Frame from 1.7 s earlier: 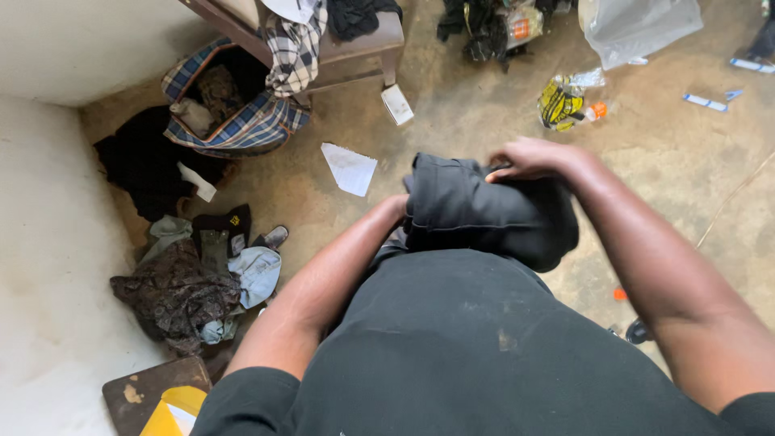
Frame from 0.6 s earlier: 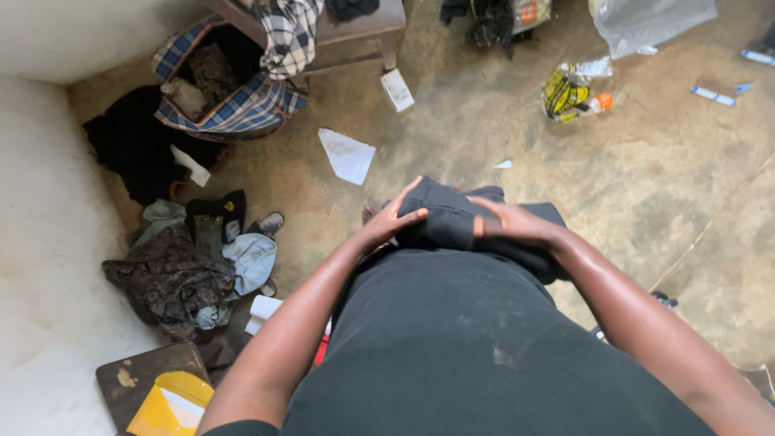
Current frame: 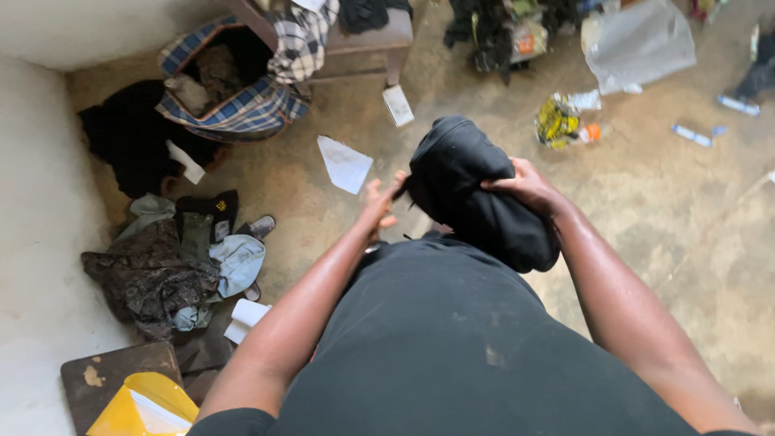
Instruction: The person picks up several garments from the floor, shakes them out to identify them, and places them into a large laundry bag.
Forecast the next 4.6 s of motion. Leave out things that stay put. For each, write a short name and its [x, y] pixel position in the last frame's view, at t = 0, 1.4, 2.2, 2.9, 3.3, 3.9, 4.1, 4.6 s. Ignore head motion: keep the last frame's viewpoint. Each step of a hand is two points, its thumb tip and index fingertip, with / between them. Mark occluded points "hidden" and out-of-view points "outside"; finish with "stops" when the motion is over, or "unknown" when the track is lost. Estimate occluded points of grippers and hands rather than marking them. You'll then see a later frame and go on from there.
folded black trousers: [478, 194] [418, 76] [303, 107] [175, 150] [173, 106] [233, 55] [250, 53] [248, 52]
left hand: [398, 176]/[375, 179] [399, 105]/[411, 98] [307, 139]/[303, 141] [202, 178]/[212, 168] [182, 129]/[188, 138] [238, 94]/[227, 89] [248, 101]/[244, 96] [236, 90]/[238, 89]
right hand: [486, 186]/[482, 171] [460, 11]/[426, 67] [330, 104]/[323, 96] [200, 131]/[216, 152] [211, 98]/[209, 104] [249, 50]/[255, 57] [249, 45]/[258, 47] [250, 72]/[244, 64]

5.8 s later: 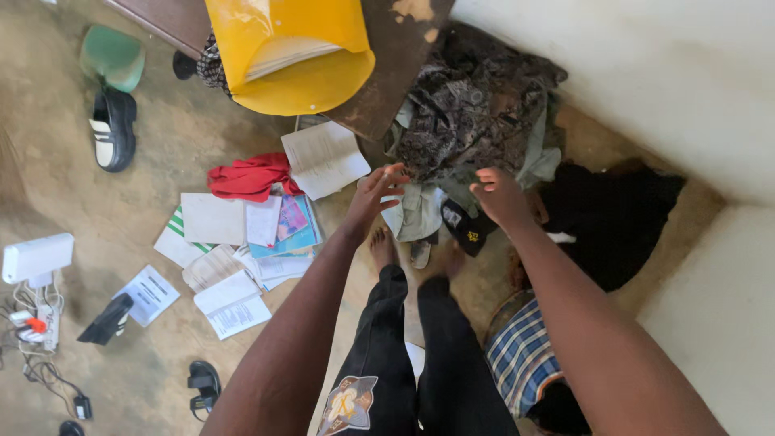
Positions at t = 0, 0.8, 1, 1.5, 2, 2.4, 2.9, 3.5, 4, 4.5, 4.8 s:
grey-brown patterned shirt: [478, 107] [474, 65] [461, 68] [398, 274] [271, 394] outside outside outside outside outside outside
left hand: [387, 172]/[401, 167] [403, 165]/[413, 165] [405, 159]/[410, 162] [387, 247]/[390, 224] outside/[380, 404] outside/[311, 396] outside/[402, 418] outside outside outside outside
right hand: [472, 186]/[481, 173] [457, 91]/[468, 82] [468, 104]/[479, 104] [365, 359]/[383, 365] [389, 409]/[432, 359] outside outside outside outside outside outside

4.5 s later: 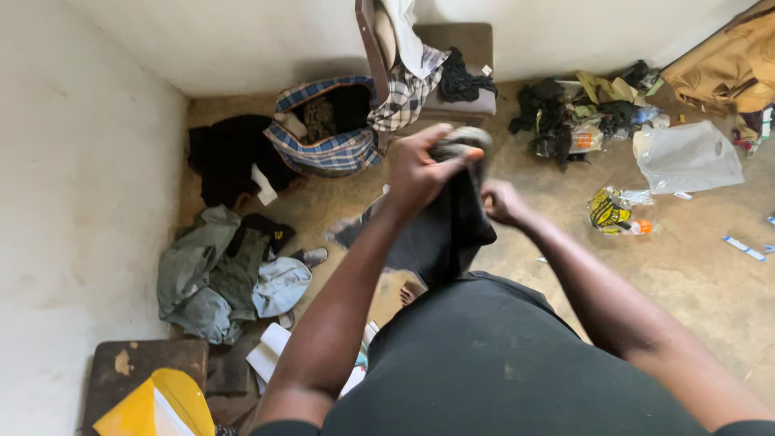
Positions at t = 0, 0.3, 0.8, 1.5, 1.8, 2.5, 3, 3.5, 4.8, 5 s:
grey-brown patterned shirt: [436, 218] [419, 212] [457, 178] [522, 142] [542, 89] [453, 23] outside outside outside outside
left hand: [477, 155]/[466, 148] [371, 153]/[350, 160] [363, 150]/[353, 166] [496, 134]/[486, 103] [529, 104]/[533, 51] outside outside outside outside outside
right hand: [478, 205]/[474, 203] [492, 211]/[488, 215] [551, 143]/[542, 148] [532, 125]/[542, 109] [574, 69]/[582, 16] outside outside outside outside outside

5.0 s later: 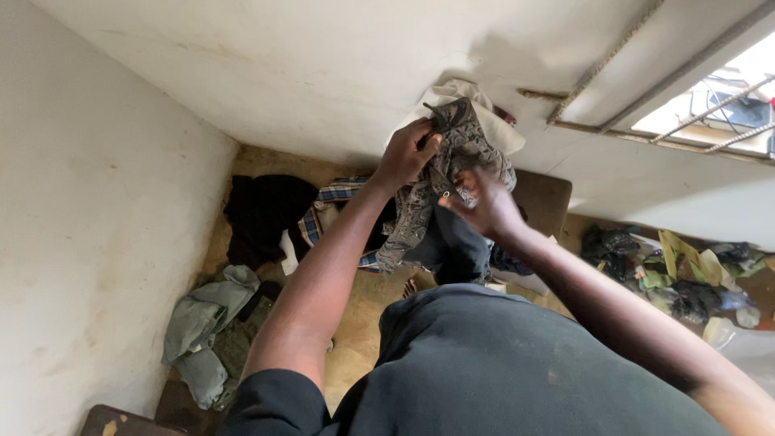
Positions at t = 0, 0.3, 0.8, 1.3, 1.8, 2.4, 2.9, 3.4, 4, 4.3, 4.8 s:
grey-brown patterned shirt: [448, 182] [452, 189] [457, 196] [466, 202] [469, 204] [468, 203] [478, 197] [474, 205] stops
left hand: [438, 139]/[440, 135] [435, 146]/[418, 130] [439, 230]/[421, 213] [439, 227]/[432, 228] [447, 233]/[443, 227] [446, 212]/[444, 213] [425, 238]/[403, 248] [420, 257]/[400, 260] [459, 242]/[451, 249] [458, 235]/[453, 248] [457, 236]/[458, 236]
right hand: [445, 200]/[462, 179] [455, 201]/[463, 188] [460, 216]/[474, 218] [455, 236]/[460, 228] [460, 239]/[462, 228] [450, 264]/[460, 246] [476, 250]/[482, 260] [488, 252]/[494, 259] [472, 252]/[476, 240] [471, 257]/[466, 244] [466, 267]/[459, 258]

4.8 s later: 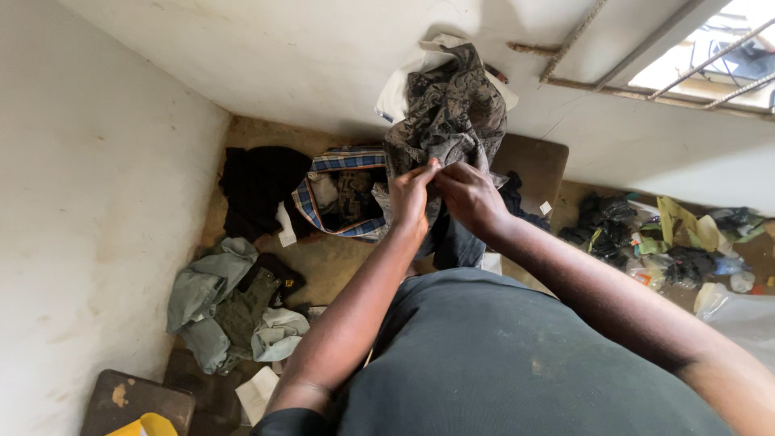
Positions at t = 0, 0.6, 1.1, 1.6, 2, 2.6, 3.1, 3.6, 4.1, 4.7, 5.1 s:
grey-brown patterned shirt: [446, 124] [447, 125] [446, 122] [444, 128] [450, 128] [467, 145] [444, 158] [443, 171] [438, 176] [443, 181] [449, 187]
left hand: [435, 162]/[437, 164] [439, 164]/[440, 180] [446, 163]/[443, 151] [459, 173]/[440, 168] [430, 165]/[437, 170] [447, 157]/[445, 159] [492, 180]/[487, 175] [494, 191]/[488, 191] [478, 180]/[479, 187] [473, 184]/[471, 194] [462, 179]/[462, 187]
right hand: [443, 188]/[435, 178] [437, 194]/[443, 176] [448, 181]/[448, 177] [466, 140]/[463, 137] [480, 157]/[471, 137] [514, 177]/[517, 182] [501, 181]/[504, 171] [505, 197]/[509, 181] [484, 221]/[490, 208] [497, 242]/[505, 231] [502, 254]/[510, 242]

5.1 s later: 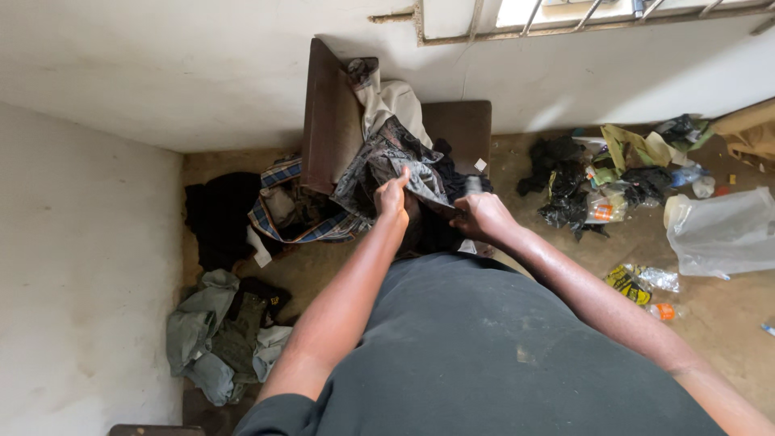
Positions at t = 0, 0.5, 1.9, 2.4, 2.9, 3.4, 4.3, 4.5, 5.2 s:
grey-brown patterned shirt: [394, 176] [402, 187] [426, 177] [425, 177] [430, 189] [431, 195] [457, 162] [447, 170] [440, 193]
left hand: [407, 167]/[410, 175] [416, 212]/[399, 202] [457, 193]/[459, 207] [458, 198]/[462, 212] [465, 209]/[467, 212] [498, 249]/[496, 248] [417, 199]/[419, 195] [406, 188]/[407, 174] [414, 177]/[421, 179]
right hand: [452, 224]/[457, 212] [437, 188]/[433, 188] [477, 212]/[470, 206] [478, 206]/[478, 197] [487, 228]/[482, 223] [469, 221]/[481, 224] [556, 139]/[512, 158] [483, 118]/[473, 121] [460, 166]/[458, 169]

